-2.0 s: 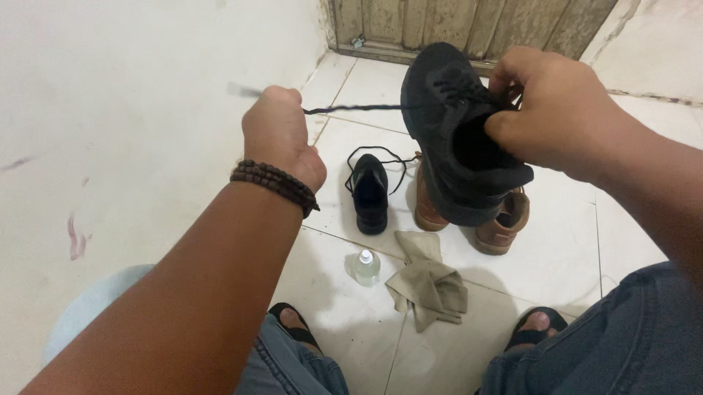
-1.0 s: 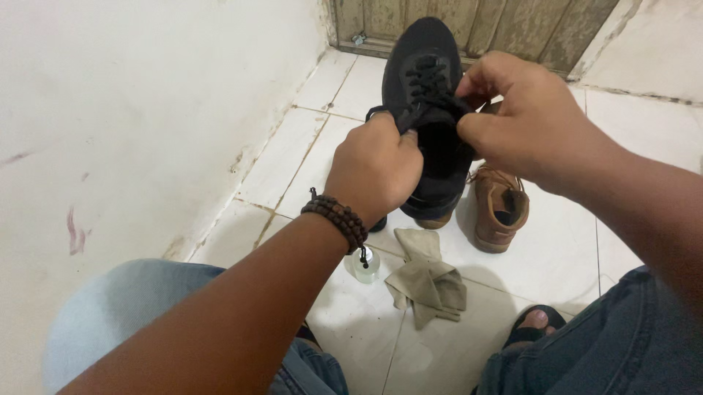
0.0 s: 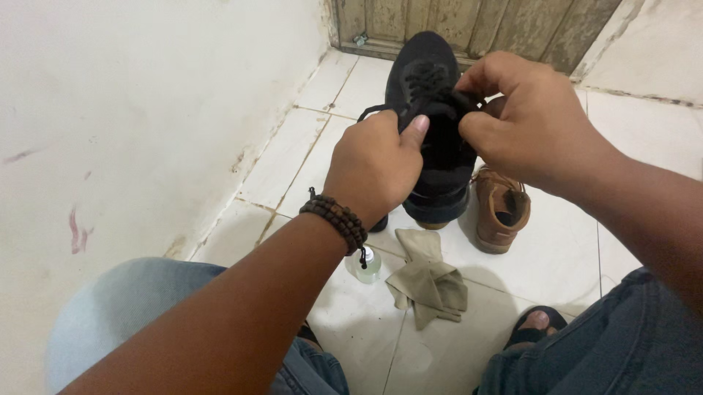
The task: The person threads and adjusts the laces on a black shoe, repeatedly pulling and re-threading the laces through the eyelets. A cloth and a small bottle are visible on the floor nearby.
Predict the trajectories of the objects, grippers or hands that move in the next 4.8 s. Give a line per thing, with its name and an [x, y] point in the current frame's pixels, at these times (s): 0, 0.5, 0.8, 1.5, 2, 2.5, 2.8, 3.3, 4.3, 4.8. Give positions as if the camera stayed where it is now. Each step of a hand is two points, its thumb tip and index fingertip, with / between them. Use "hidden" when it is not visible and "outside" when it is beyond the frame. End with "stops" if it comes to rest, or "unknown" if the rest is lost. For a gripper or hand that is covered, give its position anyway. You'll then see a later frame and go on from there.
black sneaker: [435, 126] [432, 121] [435, 116] [439, 160] [436, 168] [443, 176] [450, 170] [442, 168] [438, 161] [455, 153]
black shoelace: [424, 86] [410, 79] [415, 75] [435, 110] [430, 116] [432, 117] [433, 115] [436, 112] [438, 112] [451, 107]
left hand: [424, 120]/[399, 150] [418, 109]/[399, 138] [428, 113]/[405, 134] [430, 116]/[414, 120] [420, 133]/[410, 124] [420, 130]/[415, 127] [424, 133]/[420, 127] [430, 125]/[423, 127] [431, 129]/[421, 134] [438, 124]/[435, 137]
right hand: [470, 122]/[465, 93] [456, 104]/[480, 96] [469, 85]/[480, 96] [444, 125]/[467, 126] [438, 131]/[453, 134] [440, 124]/[450, 129] [457, 111]/[465, 115] [444, 123]/[464, 129] [444, 127]/[466, 132] [471, 102]/[485, 101]

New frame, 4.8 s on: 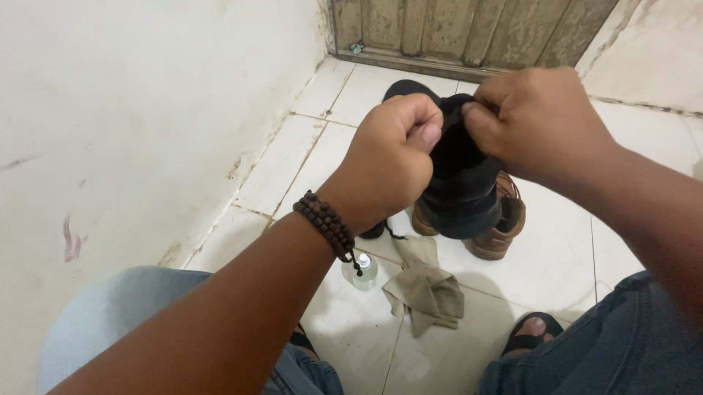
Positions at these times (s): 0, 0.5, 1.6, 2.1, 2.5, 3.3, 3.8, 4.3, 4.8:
black sneaker: [453, 159] [448, 167] [468, 166] [438, 196] [440, 202] [453, 151] [447, 148] [436, 131] [435, 153]
black shoelace: [448, 114] [448, 103] [463, 127] [437, 139] [429, 143] [390, 149] [401, 144] [415, 94] [405, 108]
left hand: [435, 131]/[433, 143] [433, 118]/[423, 140] [451, 160]/[452, 165] [433, 150]/[420, 164] [421, 161]/[416, 167] [377, 89]/[384, 97] [333, 78]/[290, 57] [433, 140]/[393, 158] [408, 133]/[393, 153]
right hand: [468, 109]/[481, 109] [458, 126]/[481, 135] [474, 111]/[493, 119] [435, 149]/[461, 158] [434, 154]/[455, 162] [480, 108]/[492, 112] [474, 105]/[489, 110] [463, 102]/[484, 113] [462, 117]/[468, 123]

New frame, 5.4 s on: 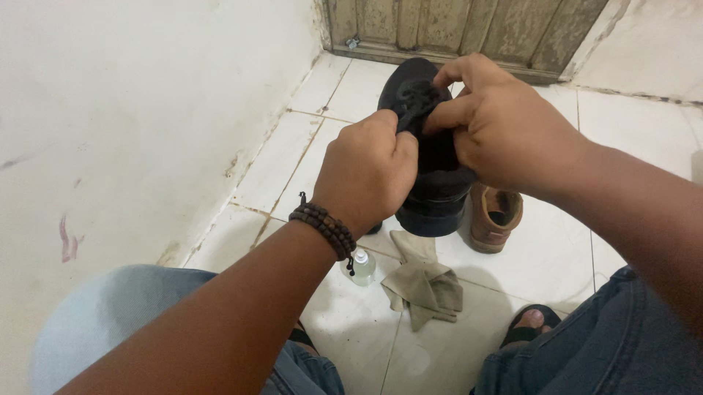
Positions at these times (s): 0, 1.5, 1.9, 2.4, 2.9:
black sneaker: [428, 148] [438, 154] [443, 158] [437, 148] [435, 163]
black shoelace: [415, 99] [428, 103] [438, 107] [454, 97] [429, 113]
left hand: [406, 130]/[390, 150] [423, 129]/[401, 156] [432, 127]/[410, 157] [422, 114]/[402, 148] [428, 134]/[405, 160]
right hand: [469, 133]/[433, 132] [439, 121]/[434, 120] [449, 112]/[438, 112] [497, 81]/[486, 80] [442, 128]/[443, 132]

